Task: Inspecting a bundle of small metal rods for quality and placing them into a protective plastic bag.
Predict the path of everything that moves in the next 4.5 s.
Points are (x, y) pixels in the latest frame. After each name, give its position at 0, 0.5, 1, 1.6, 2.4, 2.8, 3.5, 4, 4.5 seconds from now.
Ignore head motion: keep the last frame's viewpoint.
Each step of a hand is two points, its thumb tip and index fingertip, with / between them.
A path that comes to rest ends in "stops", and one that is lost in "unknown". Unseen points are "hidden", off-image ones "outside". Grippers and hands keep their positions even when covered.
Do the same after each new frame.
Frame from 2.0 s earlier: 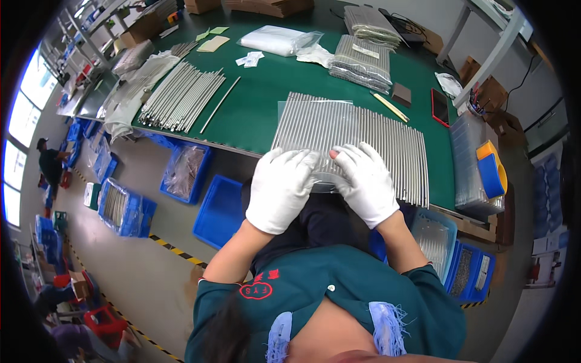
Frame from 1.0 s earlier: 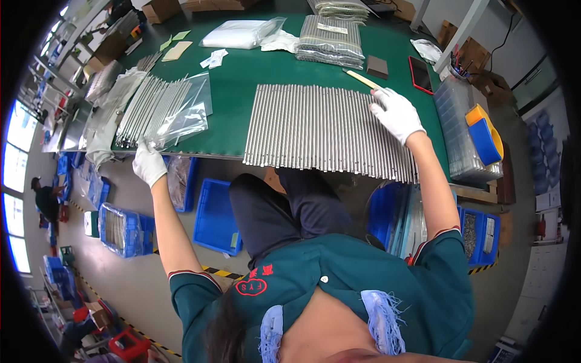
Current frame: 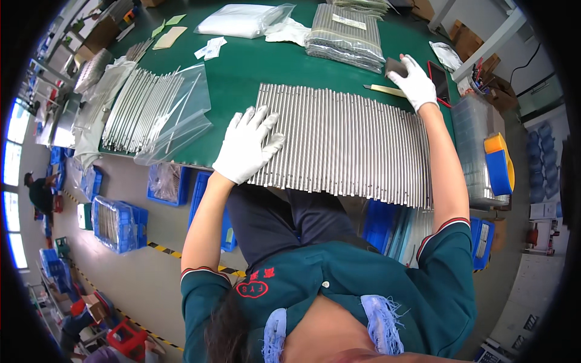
grey sanding block: (396, 68) (404, 53) (352, 117) (332, 94) (307, 86) (310, 83) (408, 75) stops
bundle of metal rods: (304, 139) (303, 138) (288, 137) (285, 137) stops
left hand: (279, 140)/(273, 114) (302, 162)/(305, 134) (264, 150)/(261, 126) (324, 158)/(311, 124) (325, 157)/(314, 122) (327, 158)/(314, 122) (330, 201)/(320, 157) (327, 219)/(323, 181) (319, 200)/(315, 163)
right hand: (390, 74)/(402, 57) (397, 55)/(406, 48) (354, 129)/(353, 96) (340, 112)/(331, 91) (323, 98)/(311, 85) (321, 97)/(309, 83) (362, 111)/(359, 82) (310, 140)/(298, 113) (360, 93)/(357, 73)

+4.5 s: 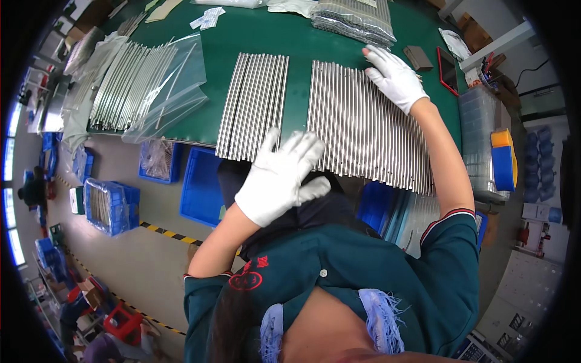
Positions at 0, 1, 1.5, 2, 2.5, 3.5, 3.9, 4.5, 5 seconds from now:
bundle of metal rods: (281, 112) (281, 112) (285, 110) (284, 111) (286, 110) (295, 112) stops
left hand: (321, 179)/(319, 140) (302, 192)/(298, 161) (286, 141)/(266, 102) (247, 122)/(236, 94) (262, 122)/(252, 93) (264, 122)/(256, 95) (318, 155)/(313, 116) (363, 198)/(377, 155) (338, 193)/(340, 146)
right hand: (367, 70)/(365, 50) (360, 149)/(362, 119) (325, 190)/(327, 148) (296, 201)/(295, 149) (330, 173)/(346, 125) (367, 160)/(383, 130) (421, 152)/(431, 132) (423, 139)/(432, 121) (422, 139)/(432, 122)

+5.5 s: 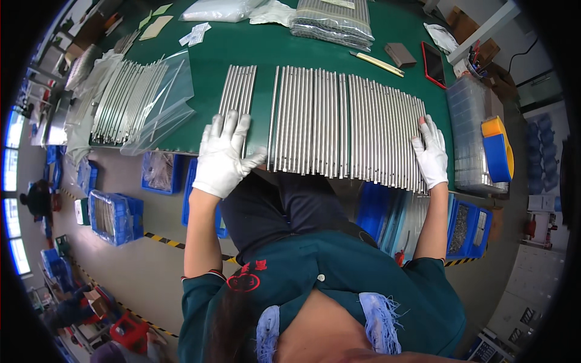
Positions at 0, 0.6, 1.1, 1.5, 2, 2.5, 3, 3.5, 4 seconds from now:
bundle of metal rods: (290, 119) (297, 120) (285, 119) (285, 118) (283, 116) (282, 117) (284, 114) stops
left hand: (265, 152)/(245, 115) (313, 140)/(300, 102) (252, 127)/(236, 100) (253, 124)/(237, 97) (252, 122)/(237, 97) (250, 122)/(237, 97) (245, 121)/(233, 97) (235, 124)/(228, 99) (237, 121)/(228, 97)
right hand: (412, 137)/(421, 119) (413, 137)/(422, 119) (400, 142)/(412, 117) (319, 156)/(320, 123) (361, 142)/(366, 107) (354, 144)/(356, 116) (426, 171)/(428, 155) (403, 190)/(407, 164) (395, 188)/(400, 162)

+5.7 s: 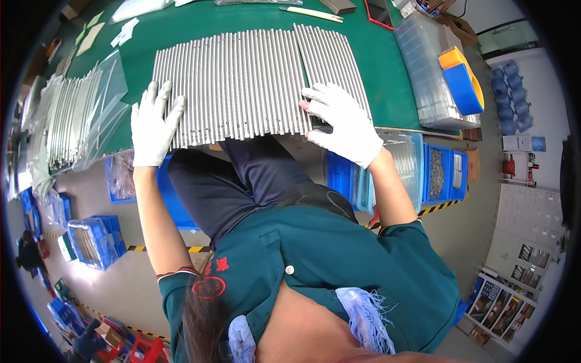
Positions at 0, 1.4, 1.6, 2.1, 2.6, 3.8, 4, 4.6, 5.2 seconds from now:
bundle of metal rods: (216, 88) (219, 87) (214, 87) (209, 87) (205, 87) (182, 96) (179, 97) (177, 99) (171, 96)
row of metal rods: (325, 77) (320, 72) (314, 72) (309, 70) (302, 69) (290, 70) (289, 71) (286, 71) (283, 72)
left hand: (181, 104)/(166, 83) (187, 101)/(169, 80) (187, 102)/(170, 80) (184, 104)/(183, 84) (192, 103)/(176, 80) (130, 84)/(149, 65) (130, 85)/(149, 64) (131, 83)/(152, 62) (132, 81)/(154, 60)
right hand: (313, 131)/(306, 103) (278, 126)/(268, 101) (269, 131)/(258, 104) (260, 129)/(244, 104) (247, 129)/(231, 105) (220, 134)/(204, 111) unknown

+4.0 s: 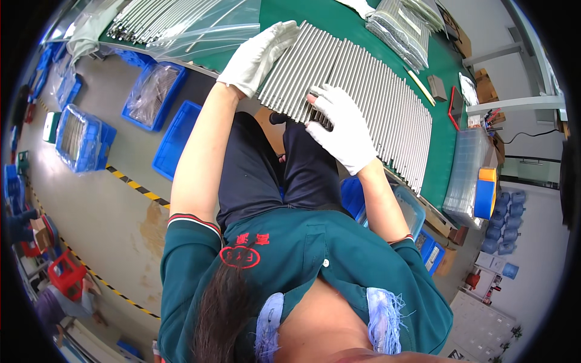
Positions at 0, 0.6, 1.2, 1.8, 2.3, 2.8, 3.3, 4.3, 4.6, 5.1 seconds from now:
bundle of metal rods: (301, 73) (299, 73) (295, 66) (298, 60) (315, 70) (316, 83) (311, 103) (352, 123) (359, 35) (357, 55)
row of metal rods: (386, 117) (384, 116) (383, 115) (384, 113) (402, 131) stops
left hand: (276, 26)/(291, 24) (277, 26)/(297, 25) (280, 25)/(299, 26) (284, 26)/(300, 27) (308, 53)/(312, 43) (332, 44)/(332, 37) (324, 58)/(325, 50) (354, 143)/(381, 130) (385, 29)/(378, 10) (384, 66)/(377, 41)

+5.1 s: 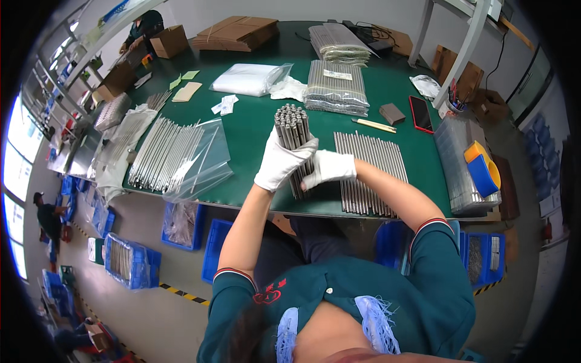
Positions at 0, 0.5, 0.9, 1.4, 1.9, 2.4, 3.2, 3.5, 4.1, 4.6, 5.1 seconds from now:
bundle of metal rods: (296, 147) (304, 143) (312, 173) (304, 248) (306, 246) (305, 244) (308, 248) (308, 247) stops
red air blow gun: hidden hidden hidden hidden (414, 296) (414, 296) (436, 286) (395, 264) (375, 255) (376, 247) (375, 254)
left hand: (315, 144)/(303, 126) (326, 150)/(303, 121) (324, 184)/(305, 152) (310, 247)/(308, 239) (324, 244)/(320, 235) (315, 244)/(316, 231) (324, 248)/(322, 238) (324, 249)/(321, 239) (316, 254)/(318, 238) stops
right hand: (297, 187)/(284, 154) (284, 120)/(291, 85) (292, 179)/(303, 145) (310, 246)/(310, 240) (355, 248)/(354, 240) (384, 316)/(381, 326) (432, 287)/(435, 283) (390, 276)/(393, 263) (372, 263)/(373, 254) (372, 256)/(373, 248) (372, 259)/(371, 253)

